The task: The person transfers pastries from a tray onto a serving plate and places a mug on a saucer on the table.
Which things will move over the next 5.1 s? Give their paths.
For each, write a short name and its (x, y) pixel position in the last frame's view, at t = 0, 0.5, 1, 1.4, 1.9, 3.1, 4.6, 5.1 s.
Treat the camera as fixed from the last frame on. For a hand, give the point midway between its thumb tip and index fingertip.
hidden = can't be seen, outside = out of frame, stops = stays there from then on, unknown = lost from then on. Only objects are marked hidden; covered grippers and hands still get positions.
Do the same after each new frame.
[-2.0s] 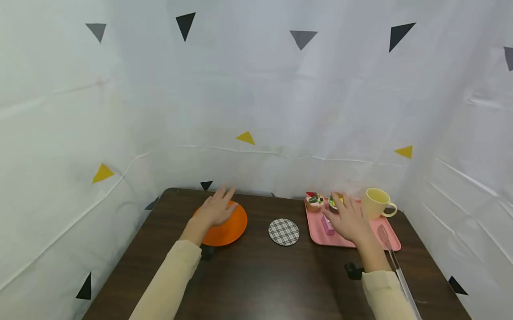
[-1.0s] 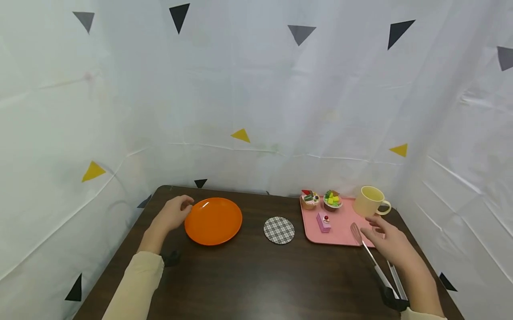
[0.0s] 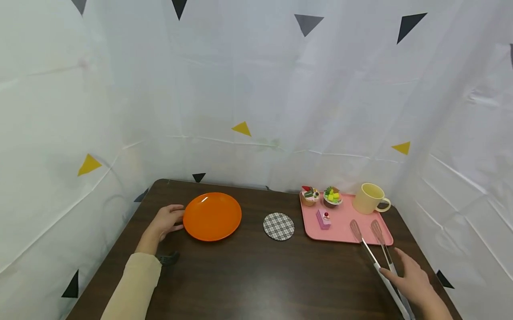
metal tongs with white handles: (382, 264) (382, 264) (384, 263) (382, 263) (379, 261) (355, 246) (343, 243) (340, 240)
right hand: (385, 254) (387, 260) (385, 268) (381, 267) (380, 265) (359, 249) (348, 249) (348, 247)

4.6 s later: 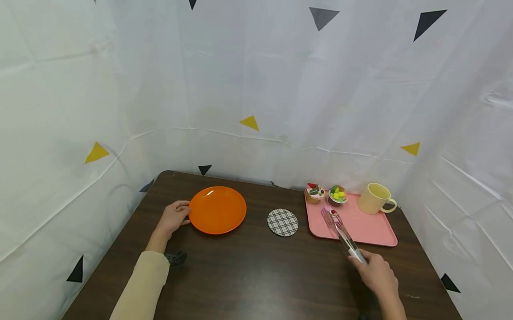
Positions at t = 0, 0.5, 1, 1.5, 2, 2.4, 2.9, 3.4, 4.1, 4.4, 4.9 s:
metal tongs with white handles: (350, 244) (347, 240) (338, 229) (300, 220) (266, 217) (254, 215) (253, 216) (252, 218) (254, 222) (260, 225) (275, 226)
pink cake slice: (330, 218) (330, 213) (321, 195) (279, 190) (244, 190) (232, 193) (231, 195) (229, 197) stops
right hand: (351, 248) (351, 246) (339, 234) (304, 225) (272, 222) (260, 220) (258, 220) (256, 222) (259, 223) (263, 224) (281, 226)

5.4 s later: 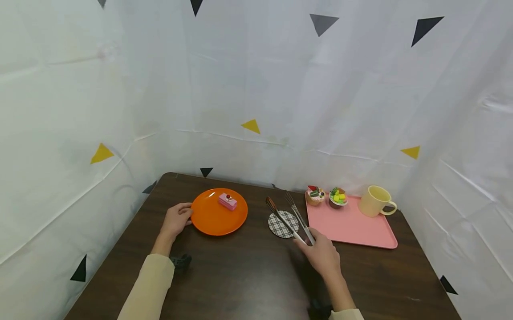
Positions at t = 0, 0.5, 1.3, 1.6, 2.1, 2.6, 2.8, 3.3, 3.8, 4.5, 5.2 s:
metal tongs with white handles: (299, 231) (314, 236) (335, 240) (335, 233) (331, 226) (330, 221) (328, 219) (328, 218) (329, 220) (331, 219) (318, 214)
cream cupcake with strawberry: (315, 196) (315, 196) (315, 196) (315, 196) (315, 196) (315, 196) (315, 196) (317, 194) (318, 194) (318, 192) (302, 188)
right hand: (300, 234) (314, 240) (335, 246) (335, 239) (331, 232) (331, 224) (330, 223) (327, 225) (328, 227) (329, 224) (320, 217)

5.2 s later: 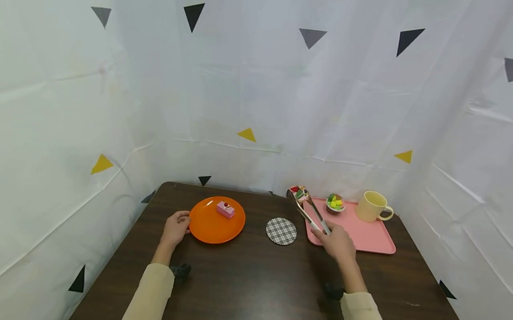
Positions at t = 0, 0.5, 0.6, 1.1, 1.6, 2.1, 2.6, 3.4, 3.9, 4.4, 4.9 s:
metal tongs with white handles: (316, 220) (301, 217) (298, 215) (282, 212) (269, 211) (249, 216) (237, 224) (229, 228) stops
cream cupcake with strawberry: (299, 194) (283, 189) (280, 188) (263, 186) (247, 187) (227, 191) (214, 202) (208, 209) stops
right hand: (318, 222) (304, 216) (301, 215) (286, 214) (272, 214) (256, 218) (242, 227) (236, 231) stops

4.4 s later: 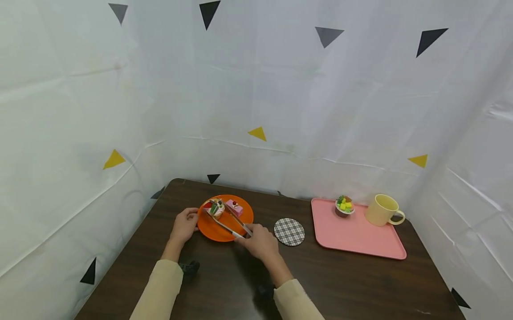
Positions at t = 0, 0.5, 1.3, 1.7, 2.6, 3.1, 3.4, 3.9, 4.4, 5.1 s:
metal tongs with white handles: (236, 228) (237, 229) (249, 240) (258, 243) (292, 248) (315, 252) (329, 256) (351, 254) (361, 248) (363, 240)
right hand: (242, 231) (245, 233) (257, 243) (265, 246) (297, 250) (318, 253) (329, 258) (351, 256) (358, 253) (360, 244)

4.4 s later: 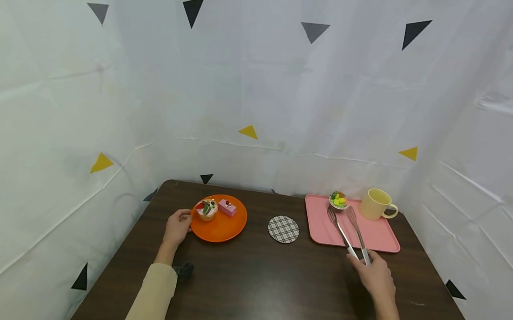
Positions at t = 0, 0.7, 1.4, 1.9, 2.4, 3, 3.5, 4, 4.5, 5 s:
metal tongs with white handles: (354, 244) (356, 236) (355, 229) (353, 227) (353, 228) (353, 228) (348, 228) (344, 225) (331, 225) (312, 222)
cupcake with yellow and green fruit: (338, 201) (338, 201) (338, 201) (338, 201) (339, 200) (339, 200) (334, 200) (329, 196) (312, 195) (293, 193)
right hand: (352, 248) (354, 239) (354, 233) (351, 234) (349, 234) (350, 233) (347, 231) (343, 229) (330, 227) (313, 226)

